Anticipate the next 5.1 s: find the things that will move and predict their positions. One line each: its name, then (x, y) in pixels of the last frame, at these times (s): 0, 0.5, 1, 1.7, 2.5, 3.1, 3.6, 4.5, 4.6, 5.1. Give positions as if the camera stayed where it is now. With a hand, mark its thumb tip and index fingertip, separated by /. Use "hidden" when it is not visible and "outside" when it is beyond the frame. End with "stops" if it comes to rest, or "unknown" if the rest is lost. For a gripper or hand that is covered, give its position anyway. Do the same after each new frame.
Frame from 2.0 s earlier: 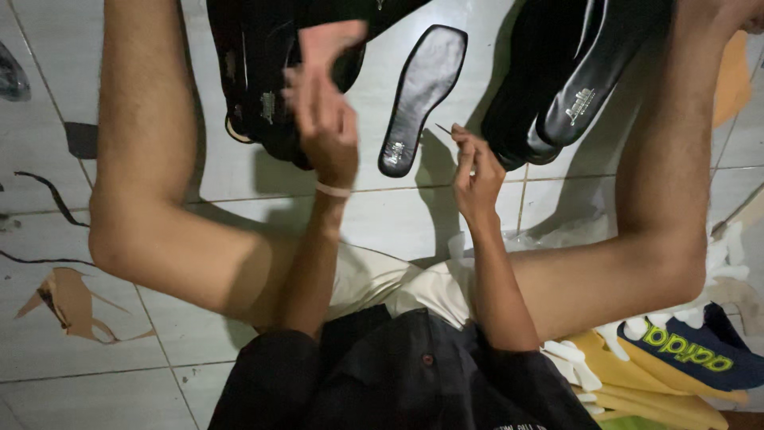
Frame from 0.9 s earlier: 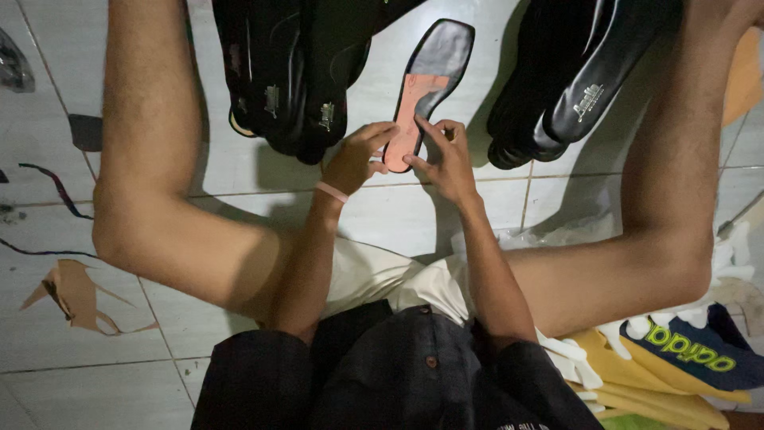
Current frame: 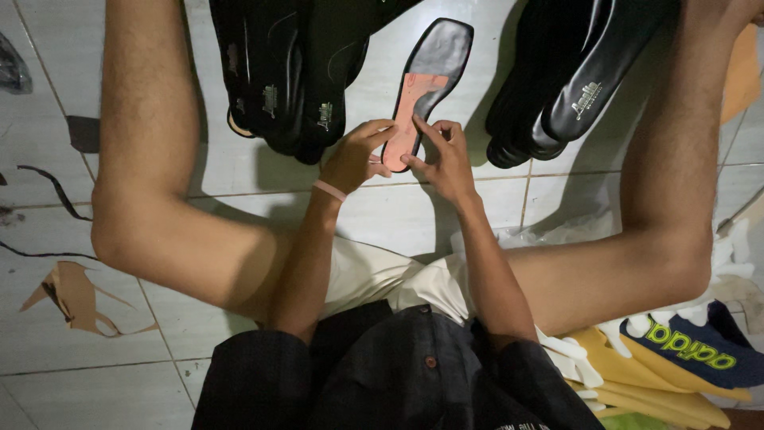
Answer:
pink paper template: (406, 118) (414, 112) (411, 116) (405, 105) (519, 71) (412, 107) (462, 108) (370, 184) (369, 184) (355, 191)
thin marking pen: hidden hidden (439, 98) (438, 142) hidden hidden hidden hidden hidden hidden
black insole: (427, 92) (427, 92) (427, 92) (431, 89) (343, 55) (343, 55) (343, 55) (343, 55) (343, 55) hidden
stack of black insoles: (581, 69) (581, 69) (581, 69) (581, 69) (592, 34) (545, 79) (628, 49) (497, 103) (429, 124) (429, 123)
small stack of black insoles: (526, 93) (526, 93) (526, 93) (526, 93) (545, 66) (501, 101) (566, 63) stops
left hand: (386, 162)/(397, 129) (395, 139)/(427, 80) (397, 146)/(428, 81) (413, 131)/(398, 93) (545, 73)/(546, 48) (428, 132)/(416, 128) (480, 122)/(487, 79) (384, 206)/(388, 177) (381, 215)/(377, 190) (529, 243)/(560, 148)
right hand: (400, 160)/(412, 115) (458, 108)/(451, 105) (442, 115)/(440, 91) (462, 156)/(454, 147) (576, 62)/(569, 55) (508, 151)/(524, 109) (590, 86)/(581, 85) (455, 170)/(555, 137) (410, 169)/(487, 122) (410, 159)/(483, 115)

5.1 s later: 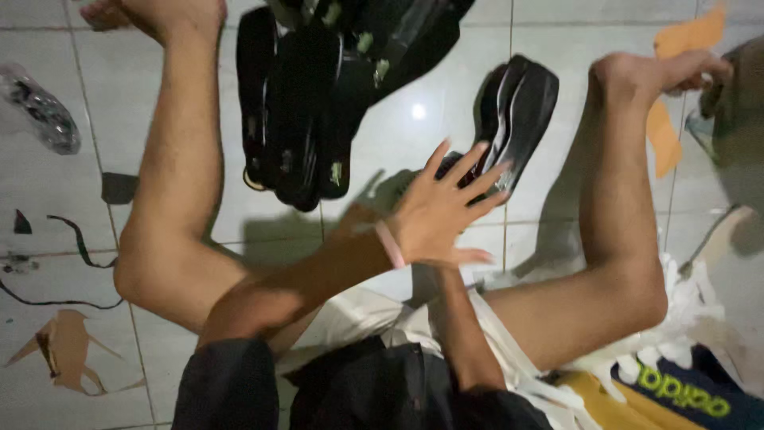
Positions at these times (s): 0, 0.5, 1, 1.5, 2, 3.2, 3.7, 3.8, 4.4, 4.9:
pink paper template: (351, 222) (339, 226) (339, 226) (346, 218) (327, 188) (431, 174) (432, 173) (431, 173) (433, 168) (433, 159)
thin marking pen: hidden hidden hidden hidden hidden hidden hidden hidden (456, 174) (430, 179)
stack of black insoles: (413, 178) (413, 177) (416, 176) (416, 159) stops
large pile of black insoles: (296, 113) (296, 113) (256, 86) (258, 97) stops
left hand: (499, 265)/(515, 187) (380, 158)/(313, 113) (315, 127)/(256, 85) (358, 225)/(327, 201) (337, 215)/(331, 219) (408, 246)/(425, 203) (406, 247)/(424, 203) (407, 246)/(425, 204) (409, 241)/(425, 203) (425, 228)/(426, 203)
right hand: (398, 208)/(456, 169) (396, 211)/(448, 173) (401, 207)/(450, 170) (408, 170)/(421, 161) (450, 193)/(464, 178) (426, 211)/(441, 173) (424, 214)/(441, 173) (423, 214)/(441, 174) (481, 180)/(468, 180) (442, 188)/(438, 178)

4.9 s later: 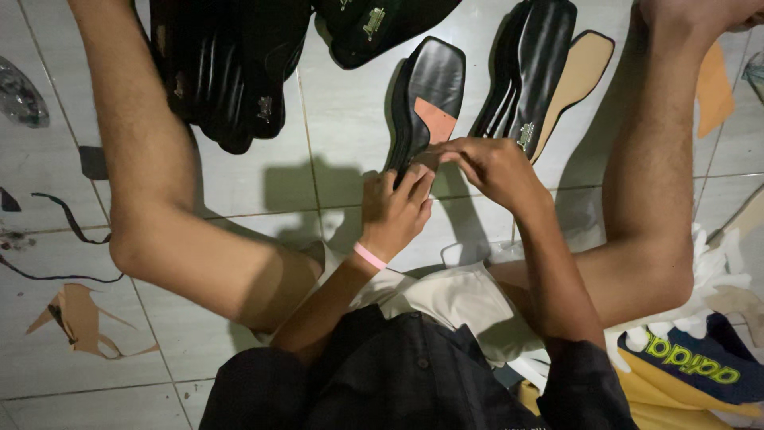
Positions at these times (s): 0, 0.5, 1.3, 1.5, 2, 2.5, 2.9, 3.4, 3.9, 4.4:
pink paper template: (434, 134) (435, 130) (349, 118) (353, 115) (366, 127) (442, 140) (427, 149) stops
thin marking pen: (434, 149) (469, 146) (524, 140) (526, 143) (490, 146) hidden hidden hidden (460, 131) (458, 139)
black insole with tan underside: (427, 117) (427, 117) (357, 102) (296, 104) stops
left hand: (429, 202)/(429, 174) (430, 202)/(431, 174) (358, 160)/(337, 149) (347, 153)/(342, 145) (372, 160)/(351, 135) (443, 208)/(440, 171) (404, 218)/(422, 168) (401, 212)/(424, 167) stops
right hand: (447, 159)/(443, 148) (449, 149)/(441, 142) (566, 143)/(548, 143) (561, 143)/(543, 144) (526, 146)/(512, 150) (460, 159)/(469, 137) (429, 172)/(452, 122) (440, 164)/(460, 131) (482, 148)/(469, 141) (481, 142)/(471, 139)

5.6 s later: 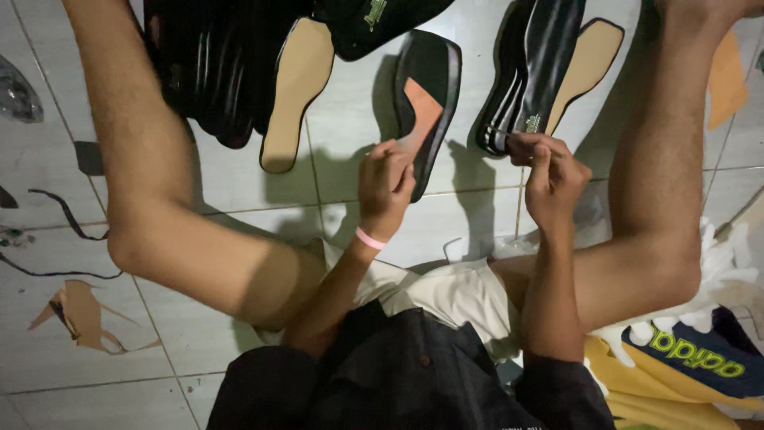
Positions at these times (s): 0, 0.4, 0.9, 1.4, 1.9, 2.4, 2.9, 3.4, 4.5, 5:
pink paper template: (421, 123) (339, 104) (432, 141) (430, 138) (431, 138) (431, 138) (435, 129) (437, 126) (357, 113) (435, 130)
thin marking pen: (504, 134) (503, 133) hidden hidden hidden hidden (428, 143) hidden (494, 133) hidden
black insole: (419, 107) (345, 85) (336, 101) stops
black insole: hidden (428, 114) (428, 114) (428, 114) (428, 114) (428, 114) (428, 114) (428, 114) (350, 96) (306, 91)
left hand: (413, 167)/(404, 155) (353, 150)/(327, 138) (423, 209)/(419, 153) (415, 215)/(426, 166) (410, 212)/(430, 168) (420, 209)/(427, 170) (419, 205)/(427, 172) (421, 204)/(429, 172) (368, 151)/(351, 150) (416, 160)/(405, 148)
right hand: (539, 139)/(523, 134) (543, 139)/(524, 135) (445, 159)/(461, 121) (432, 166)/(459, 108) (431, 170)/(455, 112) (446, 156)/(460, 123) (444, 145)/(435, 138) (448, 147)/(440, 139) (524, 134)/(509, 129) (499, 130)/(488, 135)

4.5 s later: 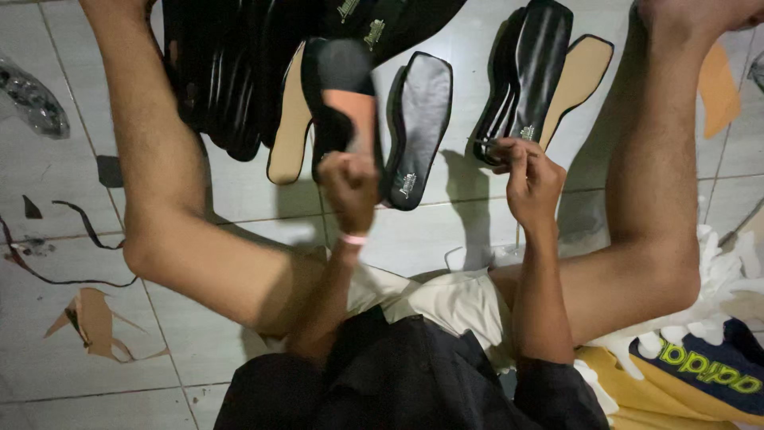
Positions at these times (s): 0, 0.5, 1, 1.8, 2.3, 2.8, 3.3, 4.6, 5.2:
pink paper template: (358, 125) (434, 142) (426, 149) (426, 150) (426, 150) (430, 145) (425, 155) (424, 140) (427, 152)
thin marking pen: (488, 142) hidden hidden hidden hidden (423, 158) hidden hidden hidden
black insole: (351, 110) (295, 98) stops
left hand: (369, 162)/(353, 160) (415, 170)/(405, 159) (412, 219)/(421, 174) (411, 218)/(425, 182) (413, 218)/(421, 183) (414, 215)/(420, 187) (419, 213)/(421, 185) (405, 174)/(389, 143) (414, 213)/(421, 163)
right hand: (517, 143)/(503, 138) (494, 140)/(484, 145) (431, 168)/(451, 120) (461, 143)/(469, 126) (477, 138)/(464, 139) (438, 159)/(431, 150) (443, 131)/(430, 123) (461, 147)/(461, 139) (430, 166)/(438, 118)

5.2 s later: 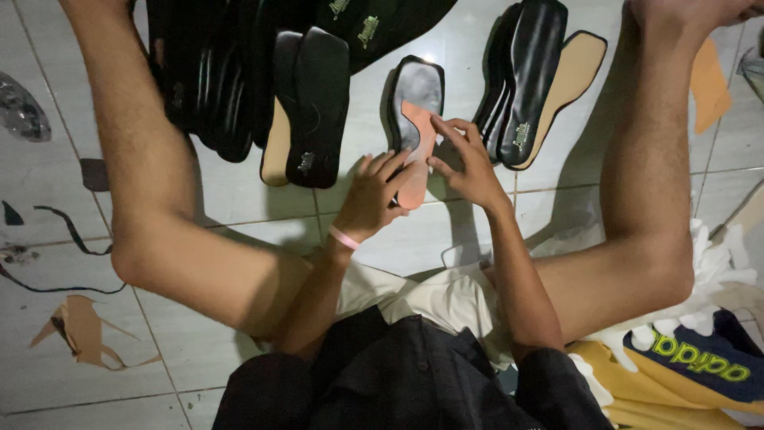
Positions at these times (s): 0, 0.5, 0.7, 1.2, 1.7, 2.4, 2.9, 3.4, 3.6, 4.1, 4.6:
pink paper template: (421, 150) (417, 150) (419, 151) (419, 150) (420, 151) (423, 145) (423, 143) (397, 126) (314, 113) (425, 148) (417, 150)
thin marking pen: hidden hidden hidden hidden hidden (422, 159) (445, 150) (468, 142) (456, 142) hidden hidden
black insole: (418, 129) (418, 129) (418, 129) (418, 129) (418, 129) (418, 129) (418, 129) (398, 118) (308, 101) stops
left hand: (409, 212)/(416, 161) (410, 219)/(421, 164) (410, 218)/(420, 167) (410, 215)/(423, 175) (410, 213)/(423, 178) (410, 213)/(421, 180) (412, 211)/(420, 178) (397, 172)/(388, 159) (333, 156)/(312, 151) (417, 187)/(397, 154) (409, 217)/(417, 171)
right hand: (425, 164)/(432, 116) (424, 166)/(437, 115) (427, 165)/(438, 116) (427, 164)/(438, 114) (428, 164)/(440, 115) (441, 164)/(429, 154) (436, 139)/(431, 132) (500, 146)/(488, 141) (487, 150)/(478, 147) (471, 139)/(459, 141) (426, 155)/(437, 118)

